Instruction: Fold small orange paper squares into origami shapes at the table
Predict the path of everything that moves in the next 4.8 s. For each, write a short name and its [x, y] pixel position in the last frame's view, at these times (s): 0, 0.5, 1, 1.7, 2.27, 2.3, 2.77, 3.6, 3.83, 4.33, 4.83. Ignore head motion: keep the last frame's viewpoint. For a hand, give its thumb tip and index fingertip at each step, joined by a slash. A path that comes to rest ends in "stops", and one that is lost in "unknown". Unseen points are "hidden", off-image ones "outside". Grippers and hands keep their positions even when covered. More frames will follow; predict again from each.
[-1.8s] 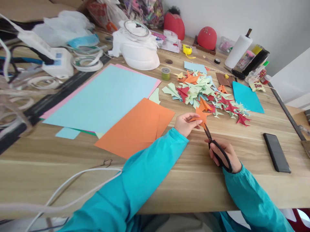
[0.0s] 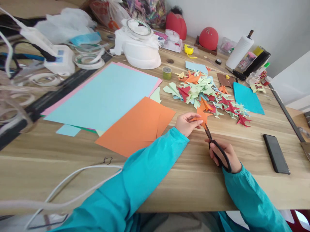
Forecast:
black-handled scissors: [215, 146] [215, 146] [215, 146] [215, 146] [215, 146] [215, 146] [214, 147] [215, 147] [214, 147] [221, 139] [225, 134]
right hand: [210, 143]/[204, 141] [209, 144]/[204, 141] [209, 145]/[205, 142] [208, 145]/[205, 142] [209, 145]/[205, 143] [209, 145]/[205, 143] [209, 144]/[205, 143] [209, 145]/[205, 147] [209, 145]/[206, 148] unknown

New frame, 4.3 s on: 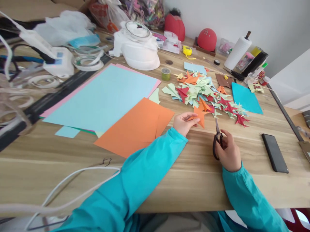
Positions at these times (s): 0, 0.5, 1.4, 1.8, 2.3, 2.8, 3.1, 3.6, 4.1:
small folded orange paper: [200, 116] [203, 117] [204, 118] [201, 119] [203, 130] [200, 132] [204, 127] stops
black-handled scissors: [219, 139] [223, 134] [231, 137] stops
left hand: [202, 119]/[197, 116] [201, 120]/[198, 116] [207, 127]/[204, 121] [201, 122]/[195, 122] [204, 125]/[200, 125] [202, 124]/[197, 119] [205, 127]/[201, 114] [203, 130]/[204, 128] [205, 131]/[204, 130]

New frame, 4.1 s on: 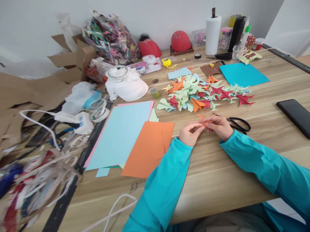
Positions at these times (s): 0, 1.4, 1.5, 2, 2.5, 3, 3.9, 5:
left hand: [205, 128]/[205, 127] [202, 123]/[198, 125] [202, 123]/[198, 125] [203, 123]/[198, 125] [203, 123]/[198, 125] [203, 123]/[197, 124] [204, 124]/[198, 120] [204, 125]/[199, 120]

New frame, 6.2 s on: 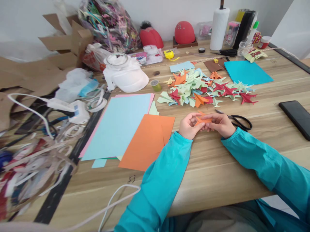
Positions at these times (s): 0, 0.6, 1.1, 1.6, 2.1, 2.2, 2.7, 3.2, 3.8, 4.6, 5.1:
left hand: [207, 123]/[202, 116] [205, 122]/[201, 115] [208, 123]/[203, 115] [206, 121]/[202, 115] [203, 117]/[203, 116] [203, 117]/[203, 116] [207, 121]/[202, 120] [209, 124]/[204, 120] [208, 122]/[206, 121] stops
right hand: [205, 125]/[201, 119] [208, 124]/[201, 117] [205, 125]/[201, 119] [207, 123]/[202, 118] [208, 120]/[203, 117] [208, 119]/[203, 117] [207, 120]/[204, 115] [208, 119]/[205, 115] [208, 119]/[206, 115] [208, 120]/[206, 118] [207, 121]/[205, 118]

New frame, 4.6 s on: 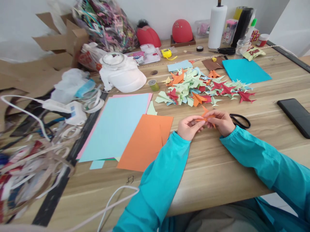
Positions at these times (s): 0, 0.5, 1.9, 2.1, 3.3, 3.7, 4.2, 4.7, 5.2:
left hand: [206, 121]/[204, 119] [205, 120]/[202, 119] [205, 120]/[201, 120] [204, 120]/[200, 120] stops

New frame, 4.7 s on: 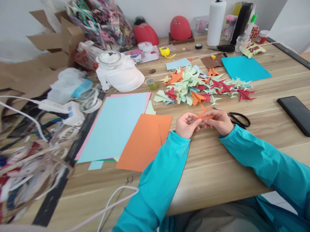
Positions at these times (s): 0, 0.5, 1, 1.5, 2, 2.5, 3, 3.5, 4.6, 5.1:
left hand: [204, 119]/[197, 118] [204, 120]/[197, 119] [202, 118]/[197, 115] [202, 117]/[197, 114] [203, 120]/[198, 115] [202, 119]/[198, 115] [201, 117]/[199, 113] [204, 121]/[201, 113] [201, 117]/[192, 106] [203, 118]/[194, 107]
right hand: [202, 121]/[202, 117] [202, 123]/[202, 119] [203, 121]/[201, 115] [203, 121]/[199, 114] [203, 124]/[198, 116] [204, 122]/[198, 116] [202, 121]/[199, 115] [201, 123]/[198, 118] [207, 113]/[208, 110] [205, 115]/[204, 109]

